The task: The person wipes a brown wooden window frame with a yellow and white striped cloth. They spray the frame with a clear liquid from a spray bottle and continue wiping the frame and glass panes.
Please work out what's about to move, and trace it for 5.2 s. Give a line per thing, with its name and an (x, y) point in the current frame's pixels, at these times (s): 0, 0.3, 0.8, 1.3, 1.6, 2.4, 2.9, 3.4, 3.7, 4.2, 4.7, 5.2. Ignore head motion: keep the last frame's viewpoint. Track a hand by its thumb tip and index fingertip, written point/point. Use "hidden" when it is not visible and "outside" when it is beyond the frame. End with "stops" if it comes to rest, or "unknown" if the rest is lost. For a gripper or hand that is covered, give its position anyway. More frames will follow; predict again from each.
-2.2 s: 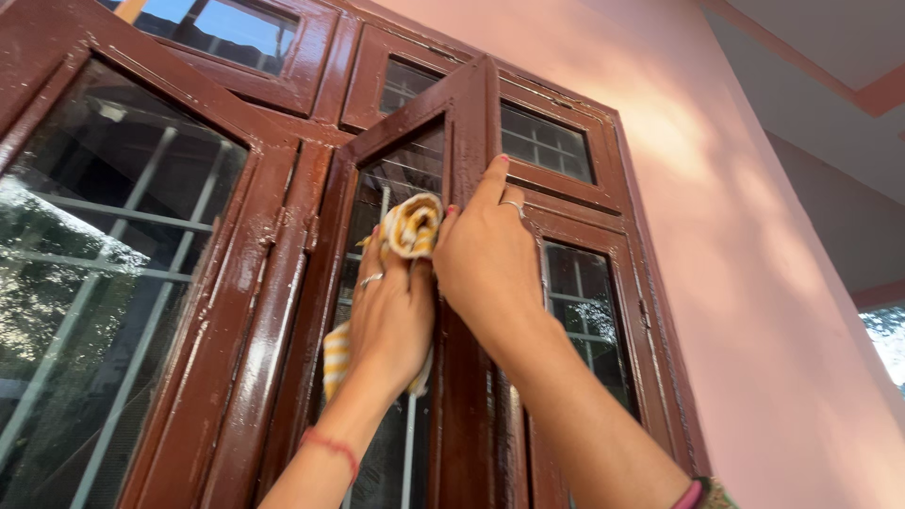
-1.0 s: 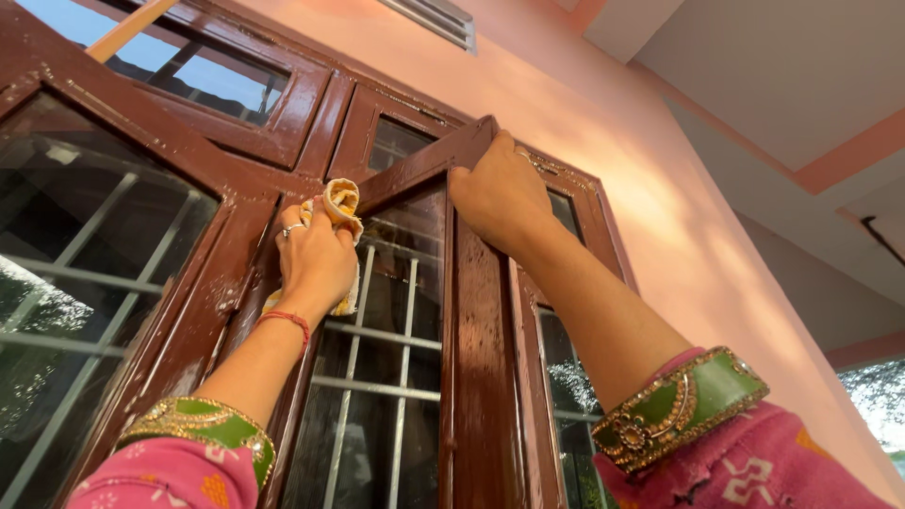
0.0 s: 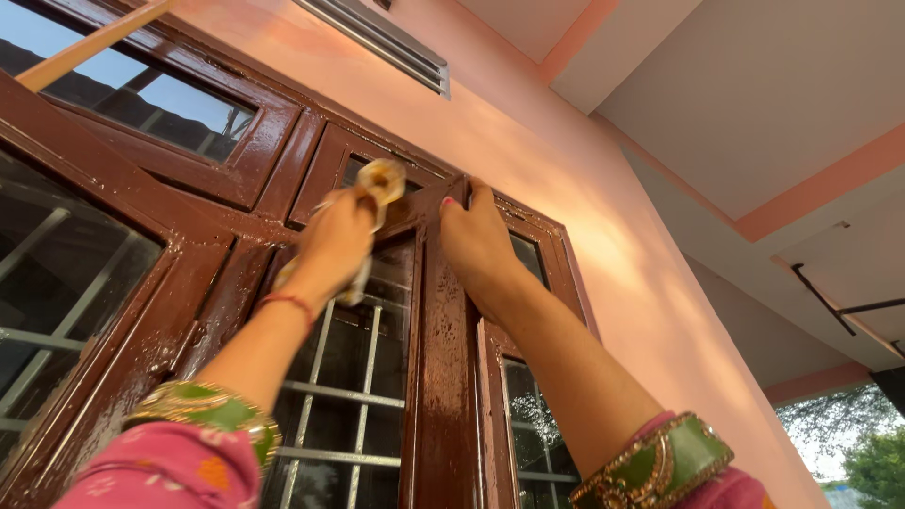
yellow and white striped cloth: (368, 209) (325, 232) (422, 200) (354, 222) (302, 247) (253, 356) (342, 285) (305, 412) (256, 454) (327, 249) (277, 394) (241, 362)
brown wooden window sash with glass pane: (361, 368) (357, 356) (353, 363) (351, 366) (355, 360) (329, 372) (338, 378) (329, 393) (329, 398) (325, 405) (312, 422) (284, 471)
left hand: (360, 203)/(362, 198) (319, 219)/(316, 220) (419, 177)/(421, 186) (346, 210)/(350, 223) (301, 242)/(302, 239) (252, 339)/(259, 339) (360, 250)/(360, 225) (309, 437)/(308, 371) (265, 452)/(283, 421) (324, 262)/(341, 241) (274, 442)/(308, 387) (241, 376)/(265, 337)
right hand: (451, 200)/(472, 177) (450, 206)/(475, 187) (445, 200)/(470, 179) (445, 204)/(476, 181) (445, 206)/(475, 181) (409, 165)/(440, 143) (411, 167)/(441, 144) (399, 156)/(423, 139) (394, 146)/(414, 134) (397, 149)/(413, 130) (388, 136)/(411, 132) (421, 192)/(428, 172)

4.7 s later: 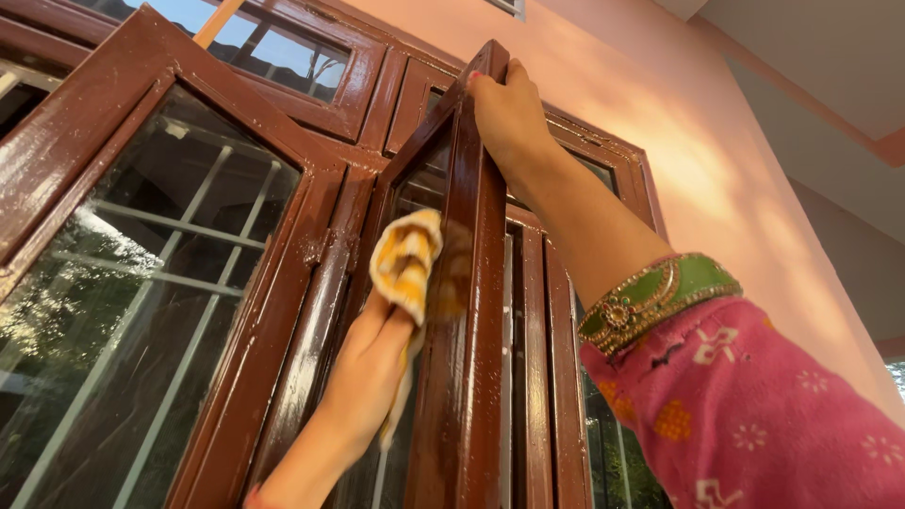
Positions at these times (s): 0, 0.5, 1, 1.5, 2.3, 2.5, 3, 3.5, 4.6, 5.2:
yellow and white striped cloth: (404, 280) (372, 263) (443, 112) (467, 158) (422, 337) (410, 363) (427, 152) (399, 146) (352, 423) outside
brown wooden window sash with glass pane: (427, 304) (415, 328) (416, 343) (390, 364) (390, 430) (390, 430) (355, 321) (320, 315) outside outside
left hand: (407, 309)/(423, 278) (375, 270)/(385, 247) (446, 100)/(463, 104) (483, 209)/(497, 129) (445, 382)/(387, 257) (429, 297)/(404, 248) (440, 74)/(432, 65) (420, 120)/(393, 47) (364, 409)/(339, 257) outside
right hand: (476, 74)/(493, 69) (506, 120)/(510, 104) (505, 138)/(498, 118) (512, 181)/(491, 153) (470, 340)/(463, 300) (504, 269)/(498, 255) (462, 81)/(473, 92) (440, 123)/(447, 107) (406, 387)/(425, 331) outside

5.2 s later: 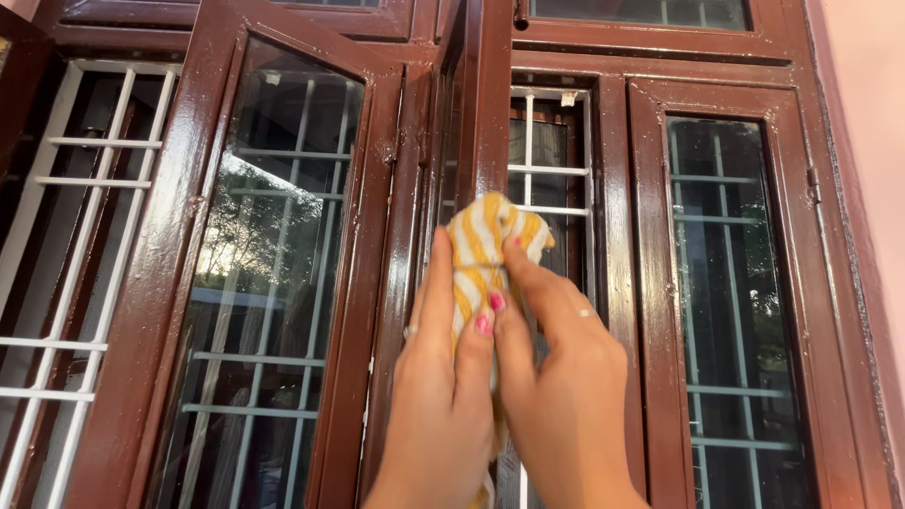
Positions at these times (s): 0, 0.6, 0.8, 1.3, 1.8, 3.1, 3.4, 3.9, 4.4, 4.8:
yellow and white striped cloth: (488, 276) (464, 338) (466, 266) (505, 322) (509, 372) outside outside (488, 389) (472, 351) (510, 377)
brown wooden window sash with glass pane: (467, 276) (465, 290) (465, 290) (485, 285) (522, 286) (518, 349) (520, 366) stops
left hand: (475, 314)/(438, 235) (419, 290)/(406, 259) (412, 258)/(402, 229) (510, 325)/(476, 262) (561, 394)/(502, 323) outside outside/(490, 472) (466, 361)/(450, 347) (500, 367)/(452, 331) (525, 421)/(522, 368)
right hand: (509, 301)/(515, 246) (536, 292)/(536, 263) (536, 247)/(549, 212) (518, 194)/(549, 186) (587, 247)/(628, 211) (582, 242)/(591, 260) (583, 242)/(590, 269) (582, 246)/(593, 264) (582, 244)/(591, 268) (581, 242)/(597, 261)

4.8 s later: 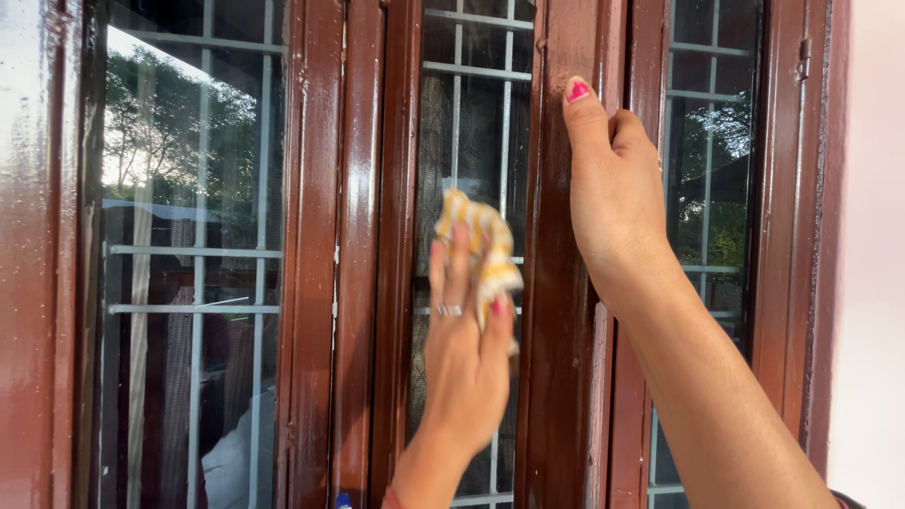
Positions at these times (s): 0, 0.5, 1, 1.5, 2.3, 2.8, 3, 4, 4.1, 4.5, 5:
yellow and white striped cloth: (477, 257) (415, 318) (398, 283) (462, 229) (441, 246) (482, 326) (448, 339) (446, 336) (450, 335) (466, 410) (455, 431)
brown wooden window sash with glass pane: (488, 247) (491, 243) (490, 232) (495, 229) (494, 222) (495, 228) (497, 227) (494, 261) (494, 267) (487, 290) (476, 311)
left hand: (494, 303)/(488, 248) (406, 284)/(414, 259) (373, 196)/(386, 192) (457, 198)/(414, 174) (450, 191)/(419, 147) (502, 333)/(482, 270) (460, 322)/(441, 266) (444, 300)/(426, 249) (450, 292)/(428, 244) (476, 392)/(456, 325) (466, 404)/(445, 351)
right hand: (581, 87)/(582, 123) (585, 82)/(599, 113) (578, 90)/(573, 133) (575, 90)/(573, 137) (579, 83)/(581, 125) (590, 88)/(592, 120) (589, 86)/(595, 119) (590, 95)/(581, 127) (591, 98)/(587, 128) (588, 99)/(583, 132) (570, 113)/(562, 128)

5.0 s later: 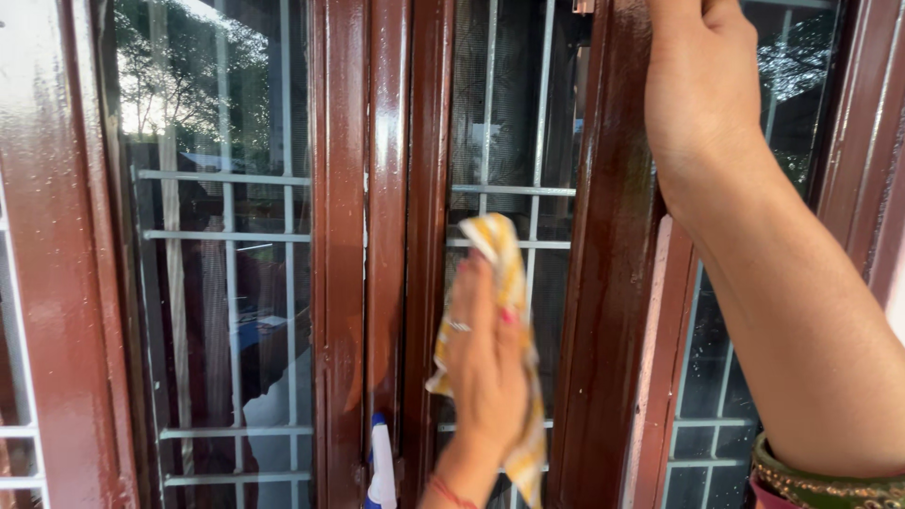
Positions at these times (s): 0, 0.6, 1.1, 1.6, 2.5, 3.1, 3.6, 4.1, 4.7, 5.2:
yellow and white striped cloth: (498, 339) (465, 372) (486, 395) (478, 410) (514, 477) (452, 473) outside outside outside outside
brown wooden window sash with glass pane: (526, 219) (518, 249) (510, 284) (509, 336) (510, 376) (510, 388) (508, 394) (503, 405) (495, 413) (493, 428)
left hand: (510, 314)/(489, 263) (469, 341)/(446, 295) (493, 364)/(478, 312) (481, 376)/(461, 332) (511, 443)/(492, 390) (453, 439)/(434, 396) outside/(501, 453) (450, 475)/(427, 432) outside/(520, 451) outside
right hand: outside (645, 6)/(628, 56) (633, 60)/(624, 95) (603, 220)/(629, 190) (594, 323)/(610, 320) (598, 332)/(606, 339) (592, 334)/(604, 343) (590, 339)/(597, 346) (583, 331)/(596, 338) (583, 342)/(592, 342)

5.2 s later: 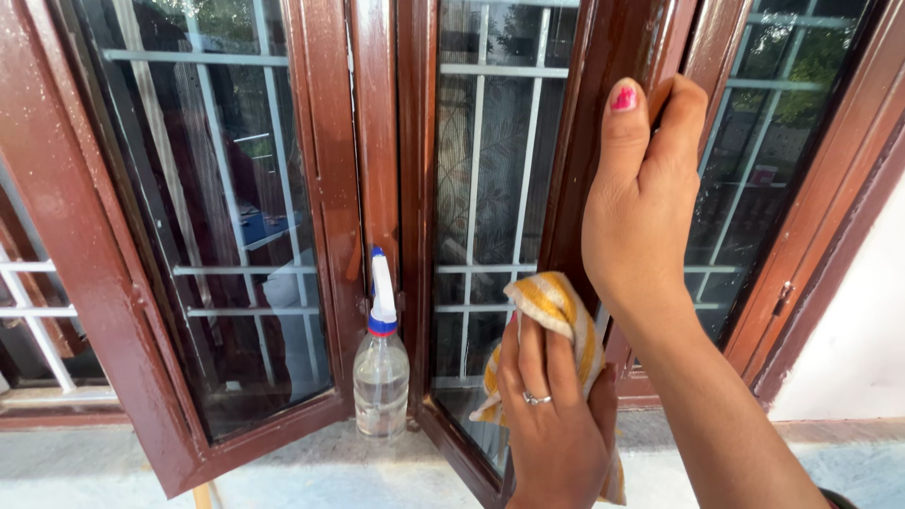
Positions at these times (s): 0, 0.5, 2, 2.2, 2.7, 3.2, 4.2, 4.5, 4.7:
yellow and white striped cloth: (549, 353) (572, 286) (575, 314) (577, 358) (570, 401) (532, 442) (497, 245) (465, 291) (462, 351)
brown wooden window sash with glass pane: (509, 205) (513, 214) (536, 270) (534, 275) (536, 288) (539, 277) (547, 201) (547, 209) (548, 220)
left hand: (607, 373)/(549, 316) (586, 263)/(537, 202) (609, 326)/(620, 278) (618, 370)/(628, 339) (628, 408)/(616, 403) (549, 412)/(541, 412) (498, 218)/(480, 189) (465, 257)/(443, 235) (458, 323)/(441, 304)
right hand: (627, 95)/(632, 108) (628, 117)/(623, 95) (630, 150)/(586, 158) (622, 148)/(588, 169) (632, 151)/(589, 147) (625, 151)/(594, 159) (655, 139)/(624, 131) (658, 132)/(619, 142) (663, 133)/(615, 154)

